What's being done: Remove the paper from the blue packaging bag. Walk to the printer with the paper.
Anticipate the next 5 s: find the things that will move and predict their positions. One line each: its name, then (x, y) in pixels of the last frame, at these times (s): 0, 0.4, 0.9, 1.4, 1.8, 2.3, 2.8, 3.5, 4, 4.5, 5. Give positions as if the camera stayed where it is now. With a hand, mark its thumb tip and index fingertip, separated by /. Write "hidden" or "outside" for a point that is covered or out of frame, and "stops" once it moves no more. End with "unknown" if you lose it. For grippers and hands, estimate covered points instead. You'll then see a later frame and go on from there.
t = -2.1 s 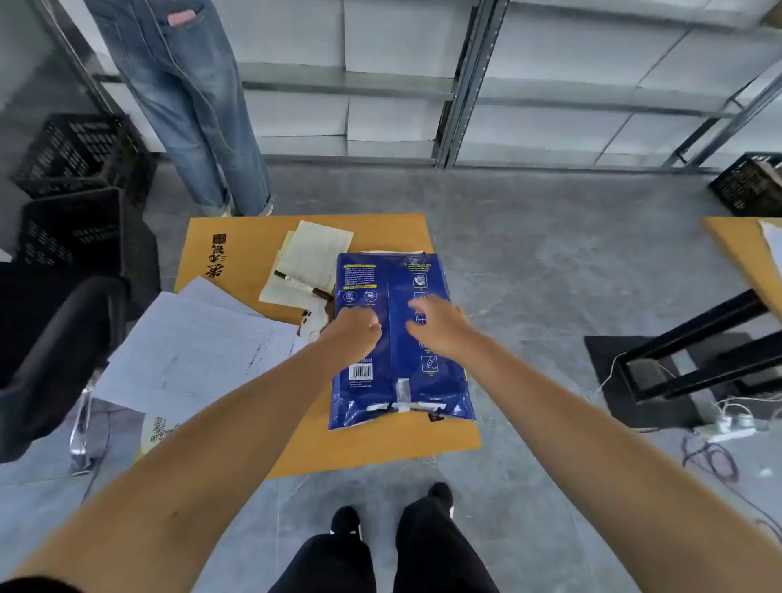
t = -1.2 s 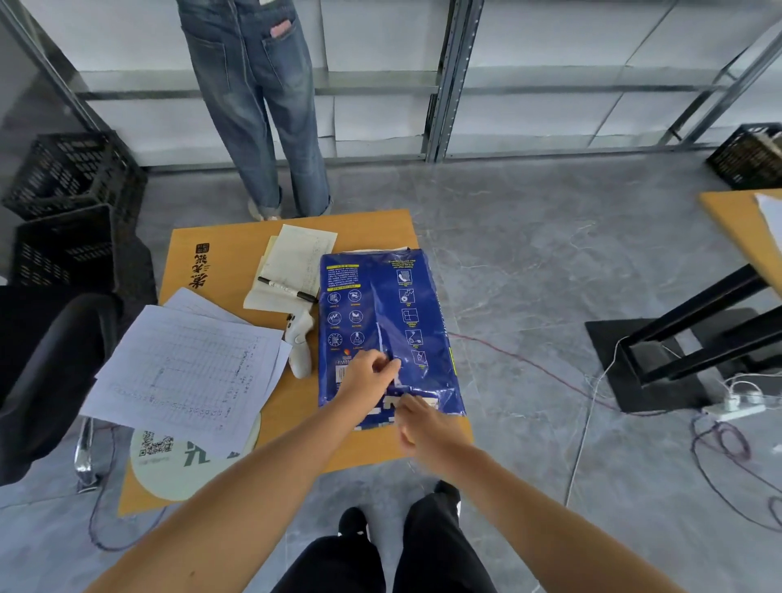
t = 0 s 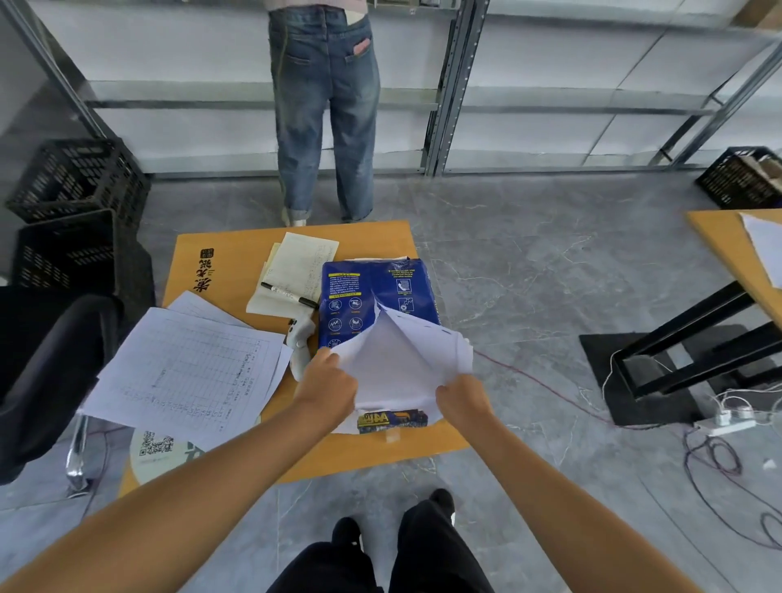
stack of white paper: (391, 367) (391, 367) (391, 367) (382, 392) (383, 381) (372, 418) (403, 554) hidden hidden hidden hidden
left hand: (349, 386)/(334, 392) (320, 412)/(316, 406) (322, 405)/(323, 403) (319, 418)/(323, 433) (338, 387)/(340, 401) (343, 408)/(335, 408) (347, 505)/(348, 483) outside unknown
right hand: (450, 396)/(445, 400) (459, 387)/(448, 392) (435, 384)/(444, 384) (443, 452)/(430, 433) (431, 400)/(428, 398) (417, 414)/(419, 410) (453, 510)/(449, 488) unknown

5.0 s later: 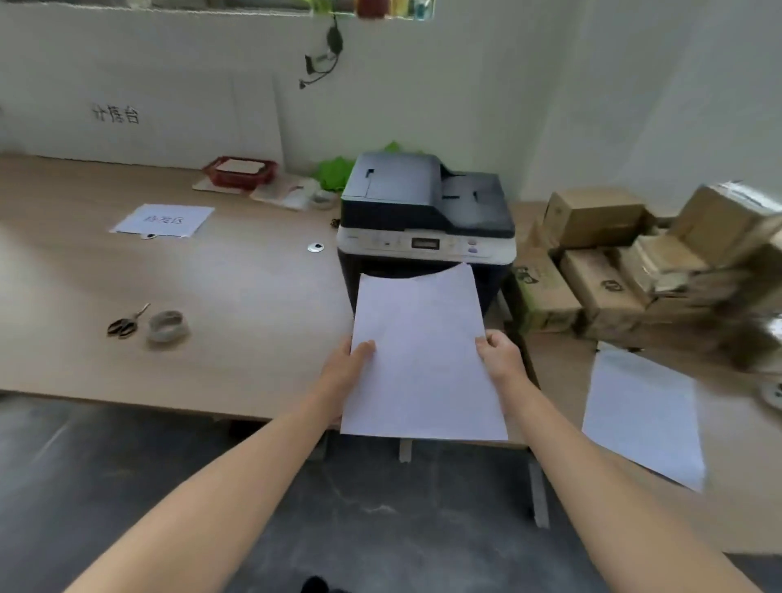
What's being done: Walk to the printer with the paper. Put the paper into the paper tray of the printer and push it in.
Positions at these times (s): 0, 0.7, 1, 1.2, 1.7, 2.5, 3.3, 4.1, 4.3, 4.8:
stack of white paper: (423, 355) (400, 307) (411, 298) (416, 290) (419, 293) (413, 291) stops
black printer paper tray: (412, 382) (412, 382) (412, 382) (412, 382) (412, 382) (419, 377) (419, 375) (418, 347) (419, 353) (419, 332)
left hand: (371, 341)/(372, 339) (372, 335)/(381, 346) (379, 332)/(381, 335) (383, 325)/(383, 327) (387, 329)/(384, 335) (367, 362)/(368, 348) (382, 367)/(368, 355) (392, 365)/(388, 358) (367, 379)/(371, 374) (382, 337)/(378, 330)
right hand: (478, 337)/(470, 348) (453, 352)/(446, 356) (456, 347)/(458, 353) (458, 338)/(463, 342) (450, 340)/(460, 323) (468, 360)/(470, 351) (468, 371)/(469, 366) (457, 377)/(446, 386) (463, 383)/(454, 388) (462, 335)/(456, 340)

